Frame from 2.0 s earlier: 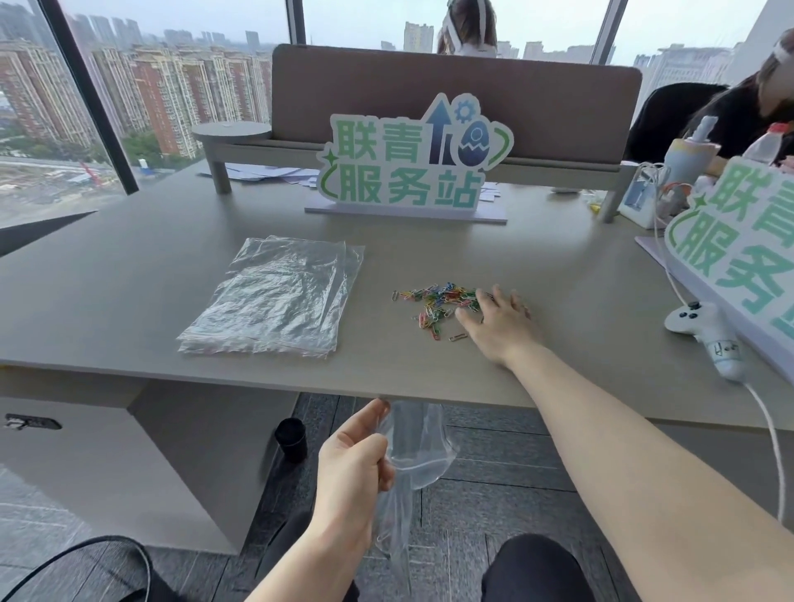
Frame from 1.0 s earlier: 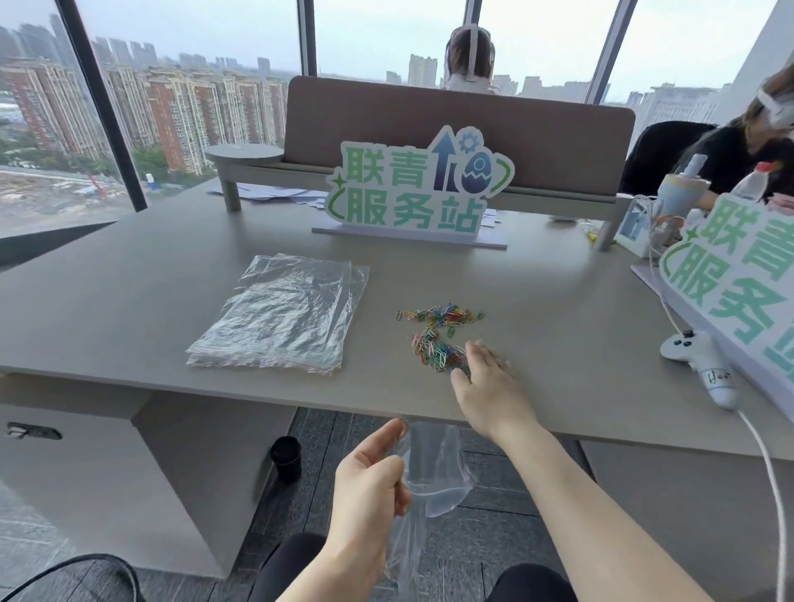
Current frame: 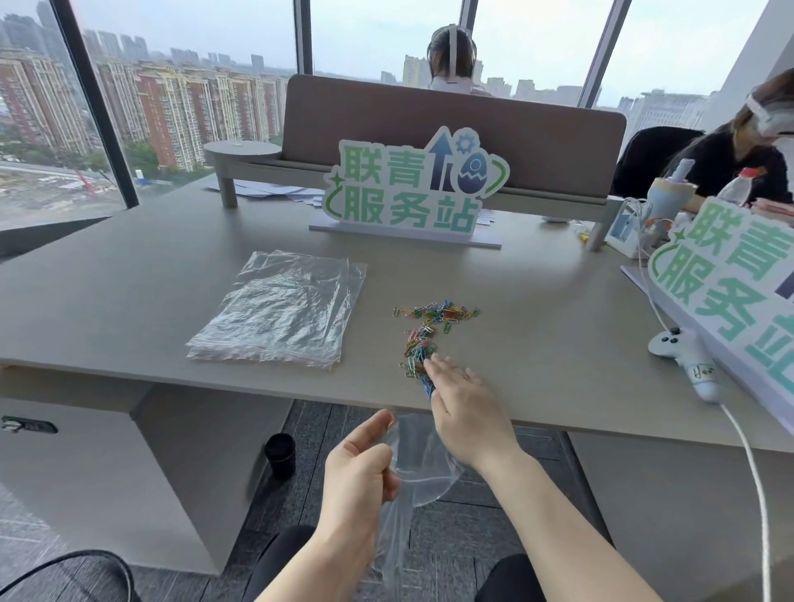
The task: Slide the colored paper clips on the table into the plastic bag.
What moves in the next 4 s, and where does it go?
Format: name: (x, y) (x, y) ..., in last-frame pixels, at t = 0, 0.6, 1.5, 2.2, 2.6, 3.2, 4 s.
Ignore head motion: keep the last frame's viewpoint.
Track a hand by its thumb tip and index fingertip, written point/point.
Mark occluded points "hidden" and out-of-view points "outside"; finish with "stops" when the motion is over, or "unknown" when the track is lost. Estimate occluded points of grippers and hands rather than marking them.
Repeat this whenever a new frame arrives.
colored paper clips: (427, 341) (426, 341) (431, 323) (434, 319) (434, 319) (451, 310) (431, 318)
clear zip bag: (412, 484) (396, 500) (396, 493) (387, 504) (399, 482) stops
left hand: (387, 467)/(392, 414) (379, 464)/(384, 410) (371, 462)/(377, 409) stops
right hand: (436, 386)/(427, 351) (416, 429)/(404, 397) (404, 389)/(396, 359) (402, 437)/(386, 401) (423, 358)/(427, 324) (385, 327)/(393, 301) (409, 354)/(404, 330)

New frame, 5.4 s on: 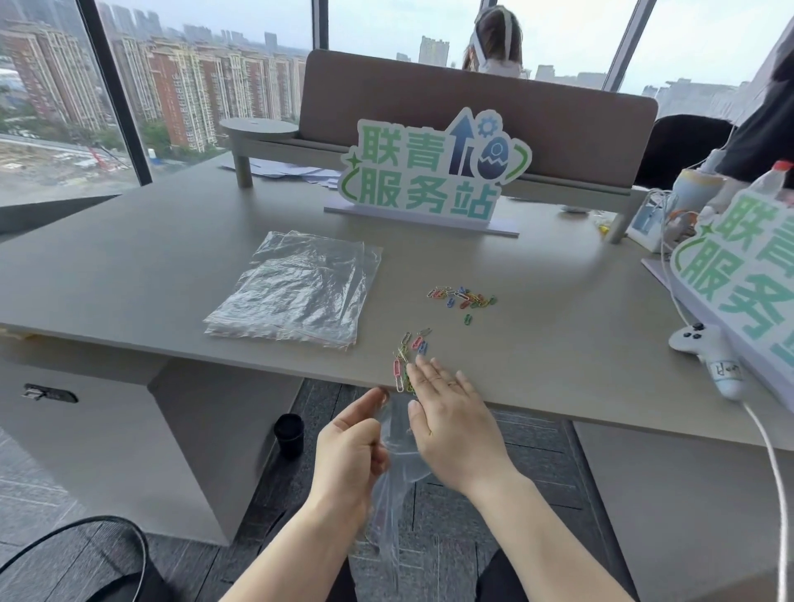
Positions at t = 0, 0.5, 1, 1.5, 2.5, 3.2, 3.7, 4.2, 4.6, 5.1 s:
colored paper clips: (434, 329) (435, 328) (455, 302) (462, 301) (449, 295) (427, 298) (417, 334) (417, 357) (427, 358) (410, 367)
clear zip bag: (396, 478) (397, 479) (399, 470) (388, 478) (398, 457) (404, 453) (412, 463) (424, 473) (422, 474) (411, 477)
left hand: (377, 443)/(384, 393) (375, 443)/(382, 391) (373, 444)/(380, 392) (370, 440)/(376, 391) (368, 447)/(377, 392) (376, 447)/(387, 390) (385, 453)/(395, 400) (399, 453)/(407, 400) (397, 450)/(404, 398) (392, 444)/(396, 394)
right hand: (416, 399)/(411, 355) (430, 393)/(417, 352) (402, 348)/(393, 323) (398, 390)/(383, 358) (442, 301)/(470, 283) (419, 302)/(422, 284) (411, 339)/(409, 314) (418, 357)/(414, 327) (437, 363)/(436, 330) (414, 371)/(415, 341)

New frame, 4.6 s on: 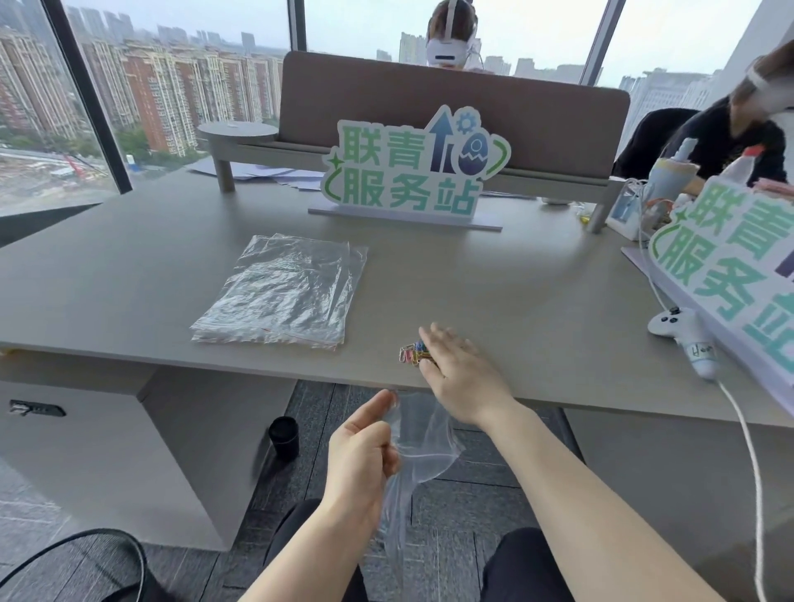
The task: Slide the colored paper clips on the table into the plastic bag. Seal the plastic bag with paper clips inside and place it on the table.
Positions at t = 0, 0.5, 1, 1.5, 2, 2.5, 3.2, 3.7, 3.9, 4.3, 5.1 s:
colored paper clips: (414, 354) (396, 363) (387, 375) hidden hidden hidden (398, 550) (465, 409) (485, 365) (525, 303) (494, 297)
clear zip bag: (413, 467) (403, 471) (391, 486) (391, 472) (392, 479) (390, 494) (393, 458) (467, 300) (486, 264) (517, 217) (500, 226)
left hand: (388, 445)/(394, 394) (383, 440)/(385, 390) (373, 439)/(375, 389) (369, 441)/(374, 388) (372, 442)/(377, 391) (366, 451)/(370, 401) (321, 353)/(335, 300) (386, 190)/(408, 178) (422, 142)/(407, 142) (427, 104)/(411, 118) (440, 139)/(437, 118)
right hand: (424, 358)/(422, 326) (402, 367)/(403, 338) (397, 391)/(395, 357) (411, 387)/(377, 356) (425, 416)/(387, 383) (414, 450)/(412, 457) (429, 340)/(447, 363) (526, 137)/(544, 168) (562, 95)/(580, 121) (597, 76)/(605, 93) (574, 133)/(579, 137)

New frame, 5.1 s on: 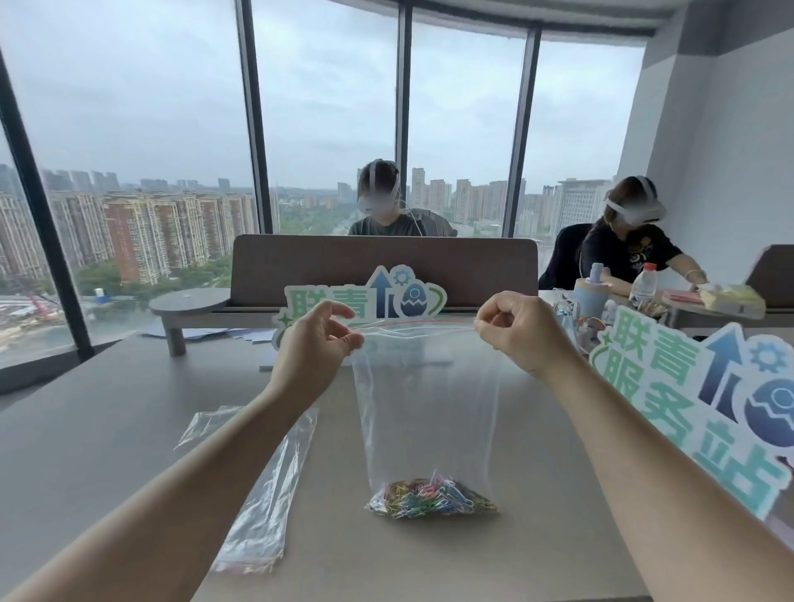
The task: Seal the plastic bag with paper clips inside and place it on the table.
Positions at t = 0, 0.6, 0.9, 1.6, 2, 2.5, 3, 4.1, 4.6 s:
left hand: (361, 337)/(355, 321) (374, 338)/(370, 329) (372, 338)/(366, 329) (374, 339)/(374, 343) (376, 339)/(378, 340) (372, 341)/(373, 345) stops
right hand: (477, 324)/(481, 329) (369, 331)/(368, 327) (370, 335)/(372, 336) (369, 337)/(375, 345) (376, 335)/(381, 346) (372, 334)/(379, 343) (417, 328)/(417, 339) (489, 336)/(494, 343) (495, 339)/(516, 349)

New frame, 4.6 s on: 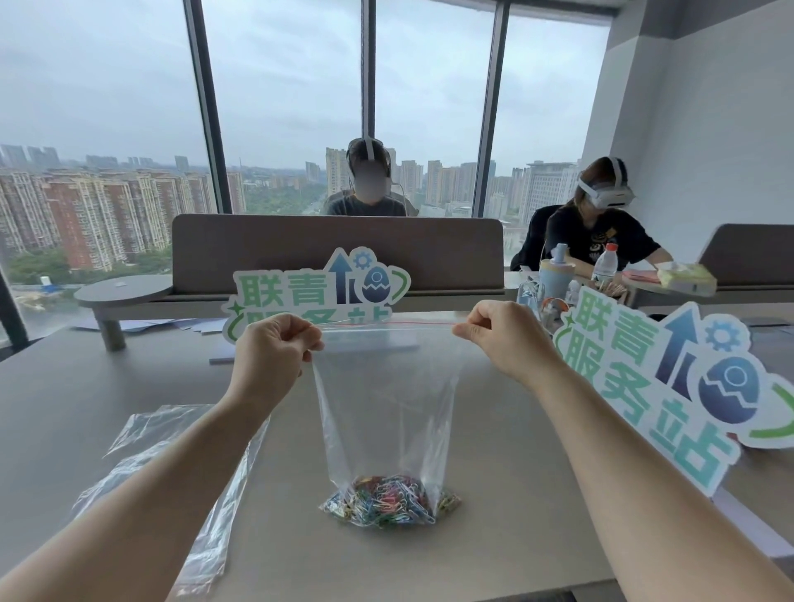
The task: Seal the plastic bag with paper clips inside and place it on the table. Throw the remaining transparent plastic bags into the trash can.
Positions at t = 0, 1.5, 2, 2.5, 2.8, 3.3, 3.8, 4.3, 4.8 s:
clear zip bag: (387, 420) (417, 407) (417, 407) (417, 407) (417, 407) (417, 407) hidden hidden hidden
stack of clear plastic bags: (189, 494) (158, 501) (152, 499) (121, 533) (29, 567) outside hidden outside outside
left hand: (314, 329)/(319, 338) (98, 533)/(70, 512) (100, 557)/(77, 515) (9, 589)/(48, 542) outside outside unknown
right hand: (454, 325)/(476, 336) (212, 507)/(232, 477) (193, 525)/(212, 476) (181, 545)/(176, 515) (117, 552)/(137, 513) outside outside outside outside

